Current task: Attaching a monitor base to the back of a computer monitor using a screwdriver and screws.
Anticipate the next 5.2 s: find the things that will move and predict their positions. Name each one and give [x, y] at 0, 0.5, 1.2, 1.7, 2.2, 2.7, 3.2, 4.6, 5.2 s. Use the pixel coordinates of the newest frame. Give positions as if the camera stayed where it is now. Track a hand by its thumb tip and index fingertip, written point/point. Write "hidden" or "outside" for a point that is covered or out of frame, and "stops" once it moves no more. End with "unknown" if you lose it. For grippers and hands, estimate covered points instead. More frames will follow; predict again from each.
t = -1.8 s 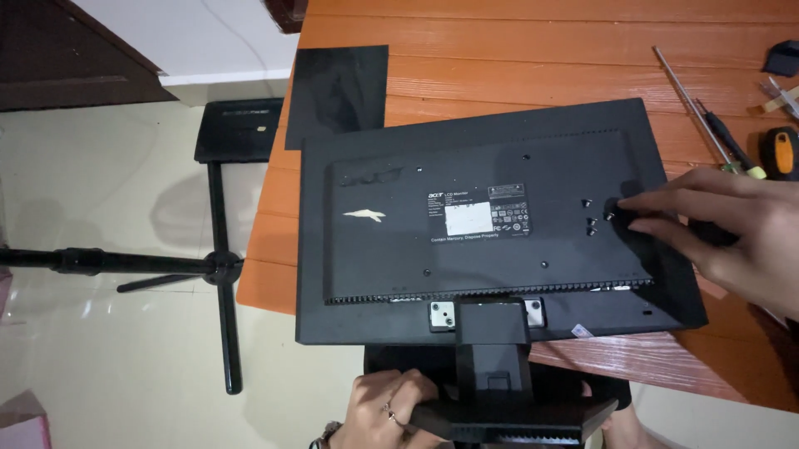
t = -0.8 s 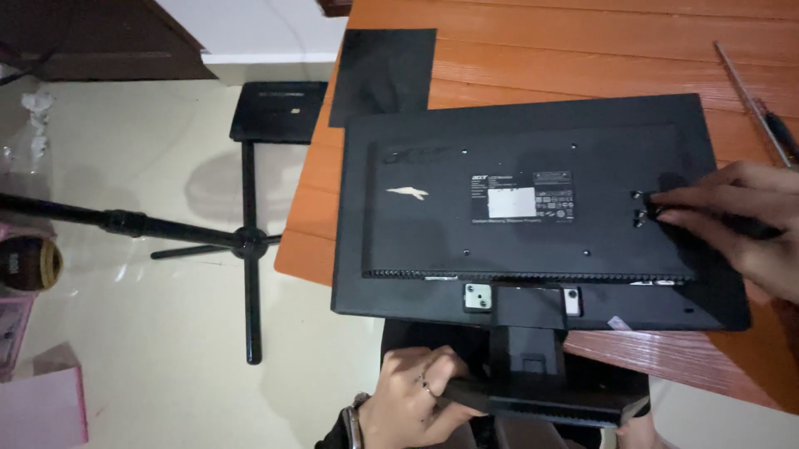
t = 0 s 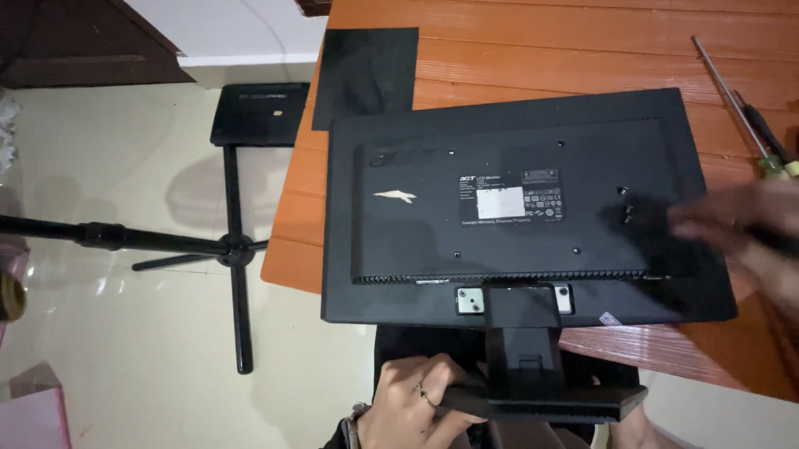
black-handled screwdriver: [767, 237] [689, 281] [729, 299] [742, 312] [631, 334] outside [642, 292] [600, 291] [594, 293]
black monitor base: [531, 379] [528, 380] [530, 381] [526, 373] [525, 373] [520, 368] stops
left hand: [486, 395]/[461, 389] [484, 394]/[456, 388] [485, 402]/[452, 386] [481, 401]/[448, 378] [476, 400]/[448, 379] [472, 395]/[447, 379] stops
right hand: [687, 236]/[661, 224] [636, 315]/[581, 294] [594, 321]/[572, 298] [591, 315]/[571, 298] [591, 311]/[575, 295] [777, 328]/[783, 293] [638, 322]/[627, 304] [599, 307]/[609, 288] [696, 311]/[554, 272]

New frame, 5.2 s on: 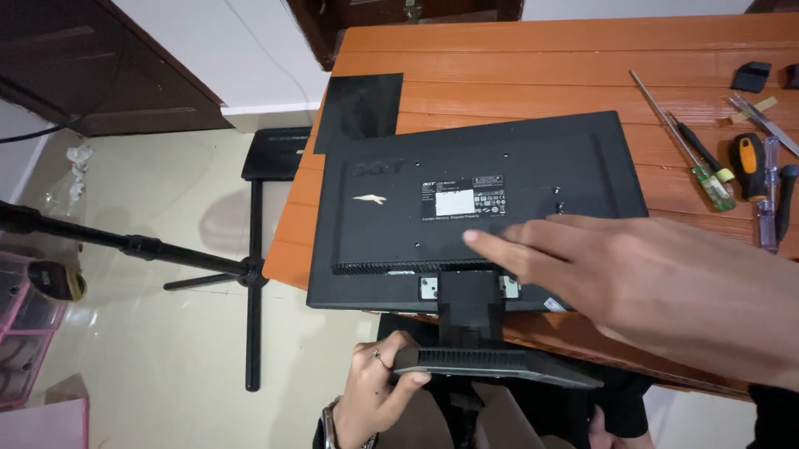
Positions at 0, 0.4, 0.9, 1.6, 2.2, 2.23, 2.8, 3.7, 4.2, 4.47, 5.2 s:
right hand: [609, 281]/[479, 242] [519, 280]/[531, 244] [569, 267]/[525, 265] [516, 280]/[581, 256] [560, 273]/[511, 245] [576, 271]/[497, 244] [587, 252]/[523, 252] [590, 301]/[515, 270] [531, 276]/[556, 247] [508, 291]/[595, 261] [591, 255]/[526, 246]

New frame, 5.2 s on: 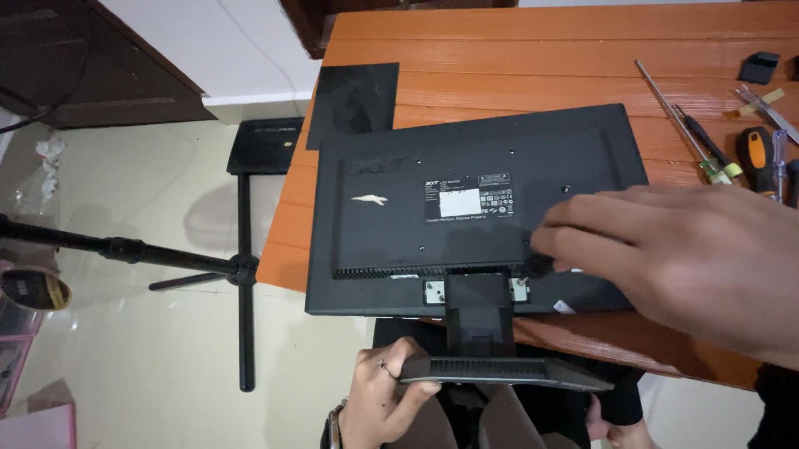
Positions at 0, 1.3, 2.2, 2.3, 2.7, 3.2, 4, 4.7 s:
black-handled screwdriver: [539, 263] [525, 269] [536, 261] [533, 261] [536, 254] [597, 208] [709, 124] [593, 161]
right hand: [607, 257]/[540, 248] [620, 263]/[527, 254] [517, 274]/[589, 264] [514, 280]/[571, 261] [566, 296]/[519, 281] [581, 286]/[530, 265] [714, 96]/[659, 116] [572, 186]/[591, 188]

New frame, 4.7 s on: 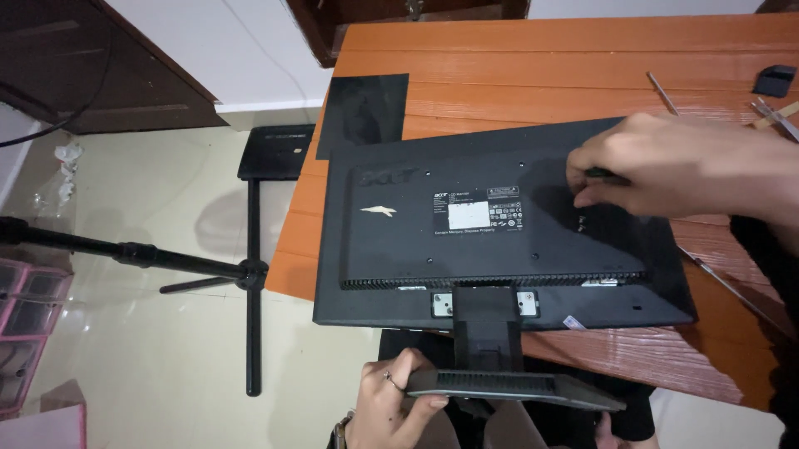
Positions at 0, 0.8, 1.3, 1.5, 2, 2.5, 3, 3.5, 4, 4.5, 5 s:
black-handled screwdriver: [604, 175] [632, 239] [651, 285] [647, 285] [647, 284] [648, 285] [651, 285] [649, 285] [647, 281] [623, 284] [613, 280]
small dark screw: [576, 197] [548, 238] hidden hidden hidden hidden hidden hidden hidden hidden hidden
right hand: [583, 199]/[602, 201] [569, 252]/[543, 241] [532, 325]/[540, 320] [539, 322]/[531, 317] [529, 331]/[530, 314] [536, 320]/[536, 314] [529, 331]/[525, 314] [529, 329]/[526, 312] [525, 327]/[525, 305] [536, 323]/[521, 321] [538, 326]/[535, 333]

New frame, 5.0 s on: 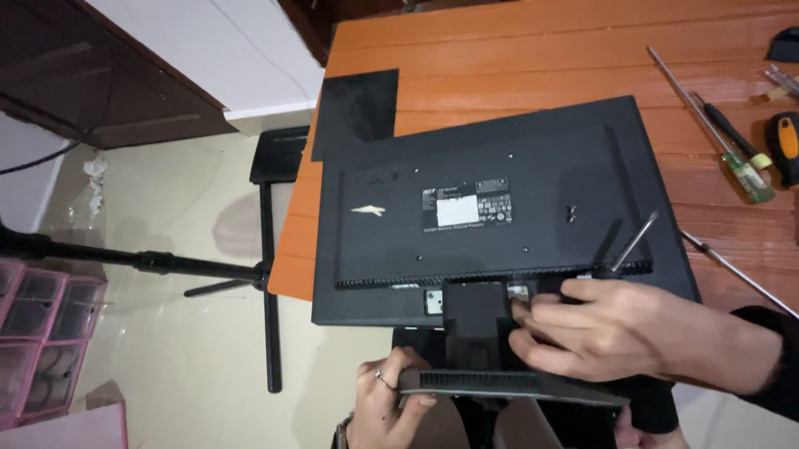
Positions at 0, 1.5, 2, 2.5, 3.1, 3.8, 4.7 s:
black-handled screwdriver: [607, 272] [608, 261] [607, 259] [611, 251] [613, 266] [558, 244] [533, 291]
right hand: [531, 322]/[527, 329] [534, 327]/[522, 310] [533, 329]/[526, 308] [552, 314]/[533, 301] [589, 296]/[562, 245] [553, 249]/[551, 242] [538, 307]/[497, 272]

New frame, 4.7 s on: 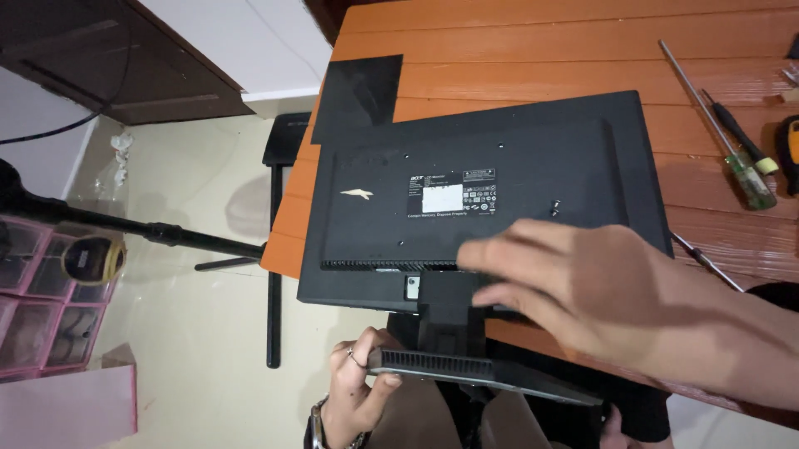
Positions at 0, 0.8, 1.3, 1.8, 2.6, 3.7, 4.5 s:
black-handled screwdriver: [494, 279] [488, 303] [491, 300] [496, 303] hidden [502, 262] [534, 285]
right hand: [497, 296]/[462, 259] [504, 300]/[440, 276] [487, 316]/[449, 285] [498, 321]/[444, 291] [495, 295]/[449, 290] [462, 329]/[464, 273] [471, 323]/[467, 288]

